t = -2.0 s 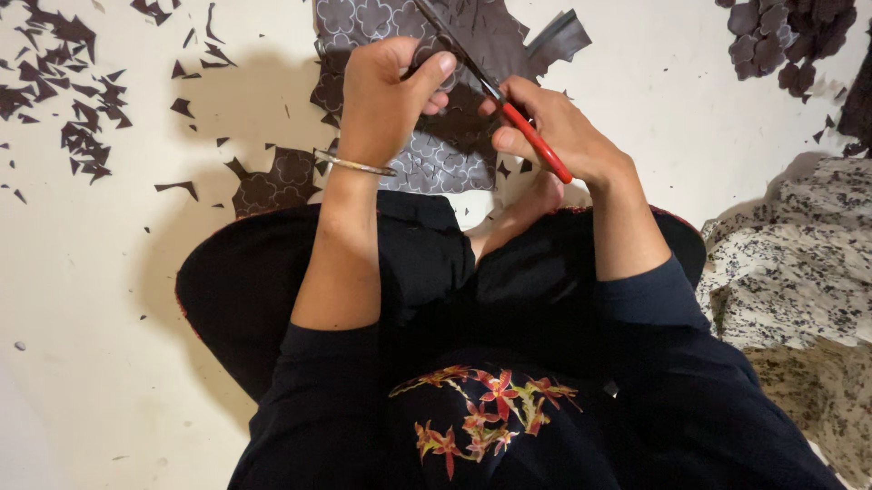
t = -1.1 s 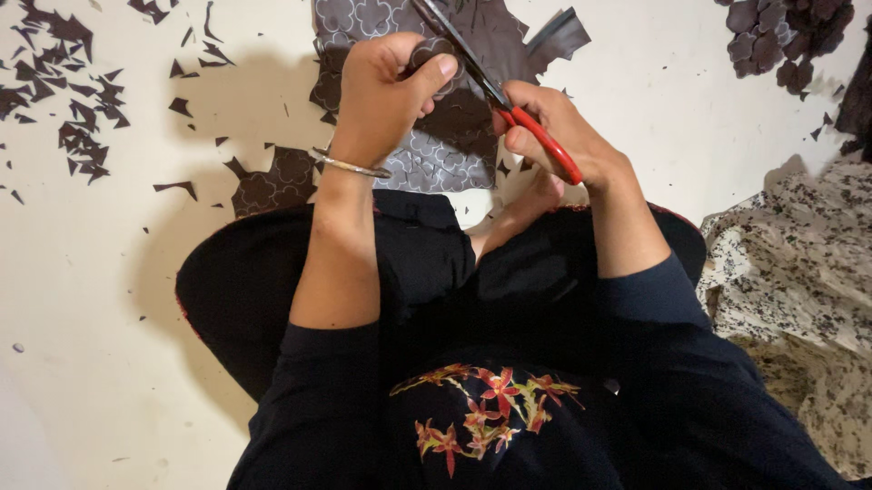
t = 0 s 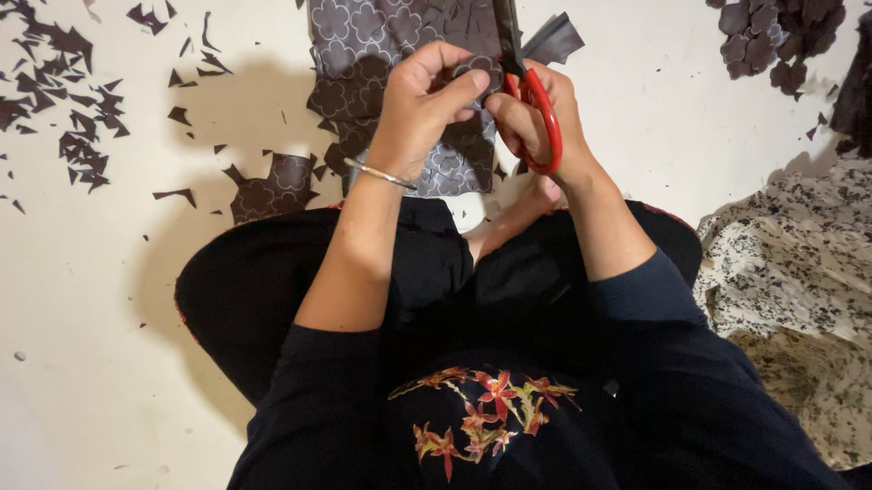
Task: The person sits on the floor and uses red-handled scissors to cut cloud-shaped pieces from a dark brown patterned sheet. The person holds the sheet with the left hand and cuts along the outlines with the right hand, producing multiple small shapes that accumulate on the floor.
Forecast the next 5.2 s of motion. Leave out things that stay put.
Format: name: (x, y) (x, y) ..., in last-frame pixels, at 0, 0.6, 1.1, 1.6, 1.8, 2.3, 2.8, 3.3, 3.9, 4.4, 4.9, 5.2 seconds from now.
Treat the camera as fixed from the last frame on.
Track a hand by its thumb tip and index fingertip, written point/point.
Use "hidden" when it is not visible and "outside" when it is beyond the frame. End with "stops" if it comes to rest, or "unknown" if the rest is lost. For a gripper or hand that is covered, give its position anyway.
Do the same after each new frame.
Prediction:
red-handled scissors: (519, 73) (494, 93) (493, 98) (494, 103) (492, 100) (492, 102) (493, 102) (492, 104) (490, 95) (512, 64) (530, 47) (521, 50)
small brown cloud-shaped piece: (477, 78) (426, 37) (427, 38) (429, 41) (428, 40) (429, 44) (428, 45) (426, 47) (426, 50) (462, 74) (474, 75) (473, 60)
left hand: (479, 75)/(478, 67) (441, 43)/(435, 37) (440, 42)/(437, 40) (441, 43)/(438, 42) (442, 42)/(436, 44) (443, 44)/(435, 47) (441, 47)/(432, 50) (437, 48)/(432, 51) (438, 46)/(430, 45) (477, 63)/(469, 55) (461, 63)/(465, 68) (464, 67)/(466, 62)
right hand: (488, 98)/(505, 105) (492, 132)/(477, 111) (497, 138)/(475, 121) (508, 132)/(487, 133) (518, 130)/(478, 131) (515, 137)/(476, 132) (520, 134)/(479, 134) (517, 138)/(491, 139) (501, 122)/(490, 131) (482, 96)/(495, 97) (498, 75)/(503, 86) (491, 75)/(506, 90)

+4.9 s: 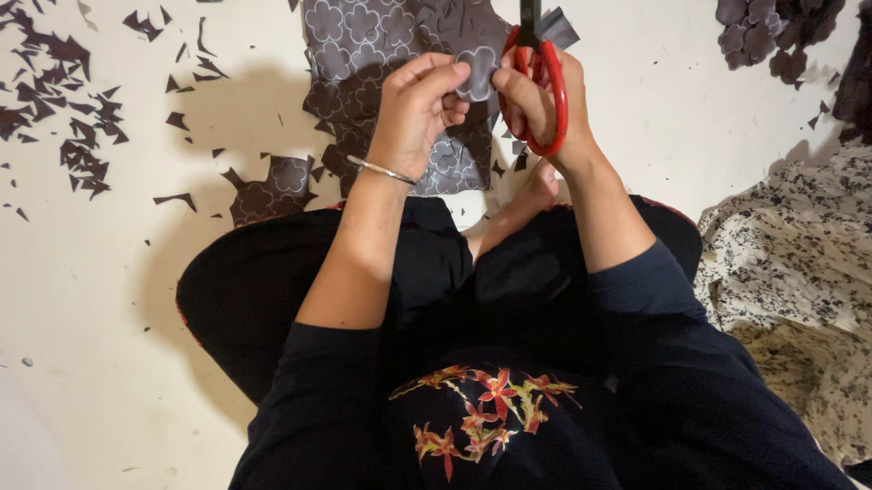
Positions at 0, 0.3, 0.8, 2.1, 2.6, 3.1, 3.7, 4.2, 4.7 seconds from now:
red-handled scissors: (531, 45) (522, 48) (516, 51) (479, 97) (480, 97) (480, 99) (507, 65) (522, 81) (517, 76)
small brown cloud-shaped piece: (476, 73) (475, 58) (445, 47) (431, 35) (432, 35) (431, 40) (439, 50) (471, 89) (446, 64)
left hand: (463, 61)/(467, 66) (466, 65)/(468, 60) (446, 50)/(446, 50) (449, 43)/(439, 33) (452, 42)/(439, 38) (448, 42)/(444, 38) (433, 44)/(448, 21) (466, 61)/(473, 66) (457, 57)/(461, 32)
right hand: (499, 73)/(505, 84) (493, 73)/(507, 88) (498, 70)/(495, 78) (506, 132)/(453, 115) (505, 134)/(457, 116) (506, 135)/(465, 125) (513, 89)/(478, 83) (483, 94)/(505, 73) (488, 89)/(494, 75)

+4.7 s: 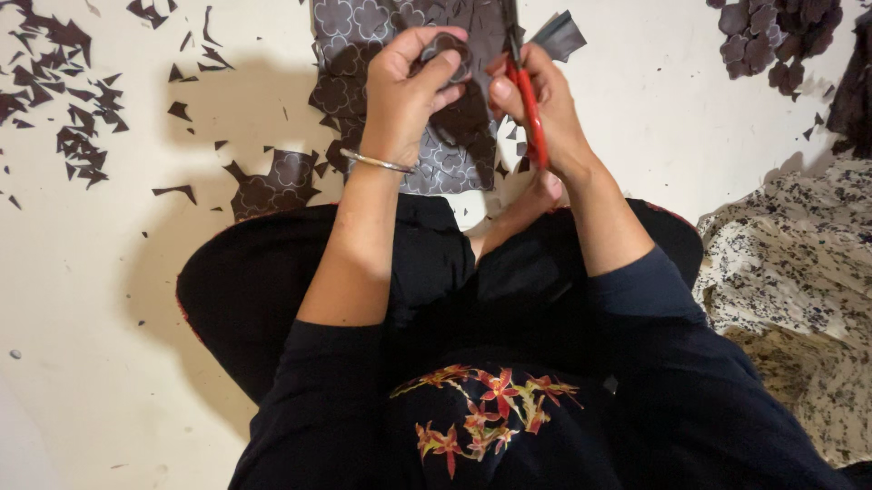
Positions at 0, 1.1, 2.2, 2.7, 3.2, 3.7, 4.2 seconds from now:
red-handled scissors: (519, 75) (515, 65) (521, 37) (540, 27) (523, 34) (507, 49) (495, 68)
dark brown patterned sheet: (361, 24) (361, 24) outside (439, 12) outside outside (391, 7)
left hand: (459, 53)/(463, 28) (440, 105)/(441, 91) (421, 36)/(409, 30) (477, 56)/(440, 92) (438, 13)/(444, 42) outside/(397, 20) (426, 11)/(427, 12)
right hand: (489, 87)/(495, 72) (480, 78)/(499, 64) (484, 30)/(496, 38) (496, 49)/(514, 26) (484, 46)/(495, 37) (491, 68)/(482, 62) (489, 87)/(474, 84)

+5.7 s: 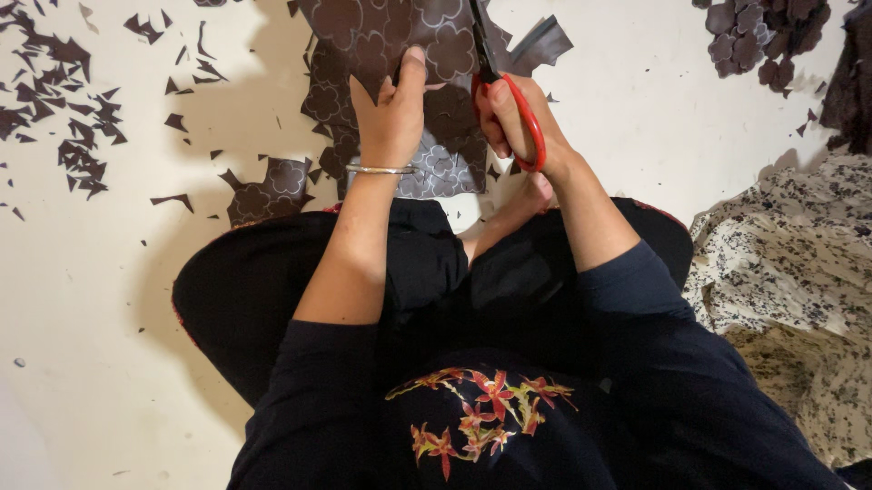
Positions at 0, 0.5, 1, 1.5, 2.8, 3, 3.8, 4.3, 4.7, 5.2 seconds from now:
red-handled scissors: (490, 78) (489, 77) (490, 79) (496, 78) (520, 48) (493, 56) (454, 110) (461, 107) stops
dark brown patterned sheet: (392, 30) (394, 30) (396, 33) (404, 39) (341, 22) (313, 22) (347, 24) (372, 25) stops
left hand: (416, 41)/(413, 28) (418, 37)/(419, 28) (419, 38)/(406, 39) (430, 49)/(427, 57) (368, 39)/(356, 40) (350, 25)/(331, 53) (399, 25)/(395, 16) (423, 37)/(415, 23) (424, 41)/(418, 21) (423, 36)/(406, 11)
right hand: (501, 83)/(497, 119) (499, 84)/(501, 129) (521, 79)/(479, 129) (531, 73)/(493, 125) (550, 28)/(491, 85) (497, 59)/(463, 101) (457, 133)/(441, 135) (468, 123)/(446, 137) (482, 122)/(469, 146) (482, 122)/(480, 150)

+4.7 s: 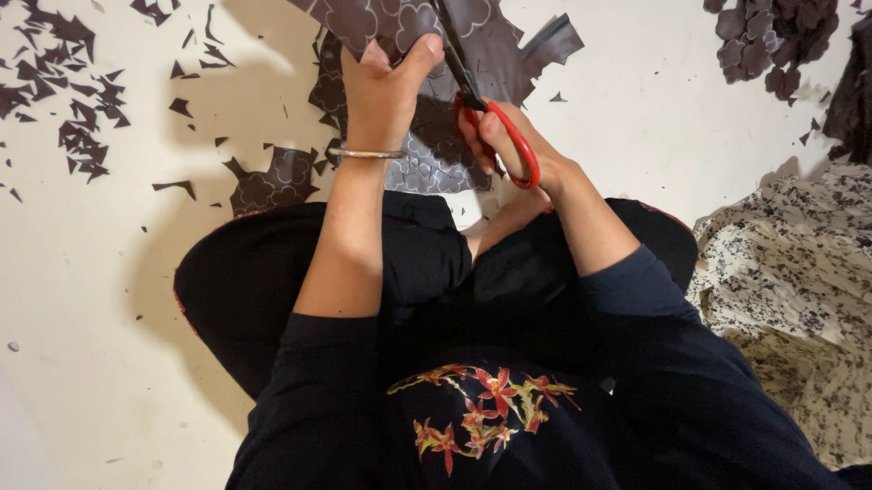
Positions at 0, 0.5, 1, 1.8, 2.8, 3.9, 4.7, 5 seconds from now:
red-handled scissors: (476, 103) (477, 102) (476, 99) (491, 106) (568, 67) (496, 87) (507, 91) (509, 92)
dark brown patterned sheet: (388, 19) (391, 19) (390, 18) (347, 18) (492, 24) (396, 2) (418, 11) (419, 16)
left hand: (438, 34)/(433, 14) (437, 30)/(422, 3) (439, 24)/outside (400, 18)/(404, 28) (418, 29)/(460, 14) (437, 19)/(438, 21) (467, 34)/(463, 33) (467, 38)/(461, 28)
right hand: (494, 119)/(478, 142) (494, 118)/(489, 147) (491, 114)/(491, 144) (517, 133)/(474, 144) (529, 62)/(520, 53) (506, 119)/(471, 110) (534, 126)/(495, 125) (537, 128)/(507, 128)

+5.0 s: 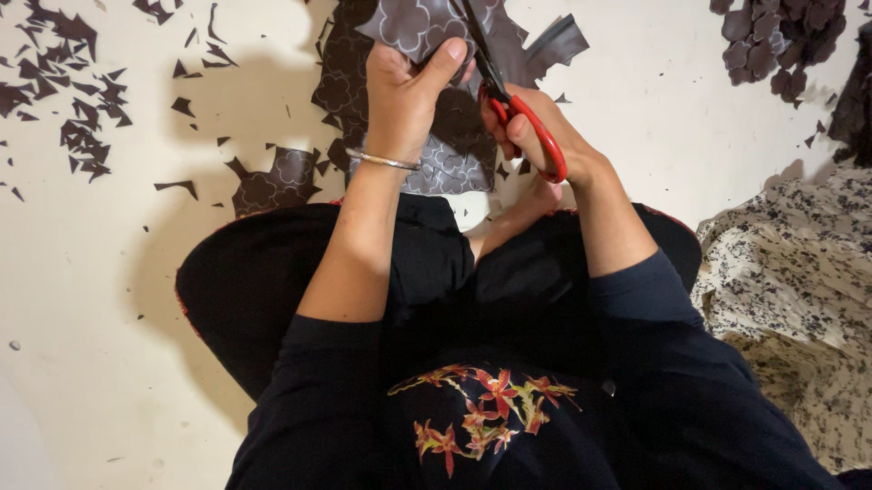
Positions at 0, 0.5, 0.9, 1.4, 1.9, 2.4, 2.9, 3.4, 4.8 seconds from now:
red-handled scissors: (500, 95) (503, 94) (510, 97) (512, 100) (501, 95) (500, 95) (509, 104) stops
left hand: (458, 43)/(453, 33) (457, 43)/(461, 41) (455, 46)/(456, 40) (441, 40)/(437, 32) (430, 33)/(433, 15) (422, 30)/outside (420, 28)/outside (426, 33)/outside (438, 45)/outside
right hand: (526, 130)/(499, 130) (525, 127)/(508, 129) (530, 125)/(523, 131) (533, 127)/(533, 134) (523, 123)/(496, 133) (517, 114)/(489, 137) (522, 124)/(505, 145) (528, 129)/(502, 143) (541, 137)/(512, 150)

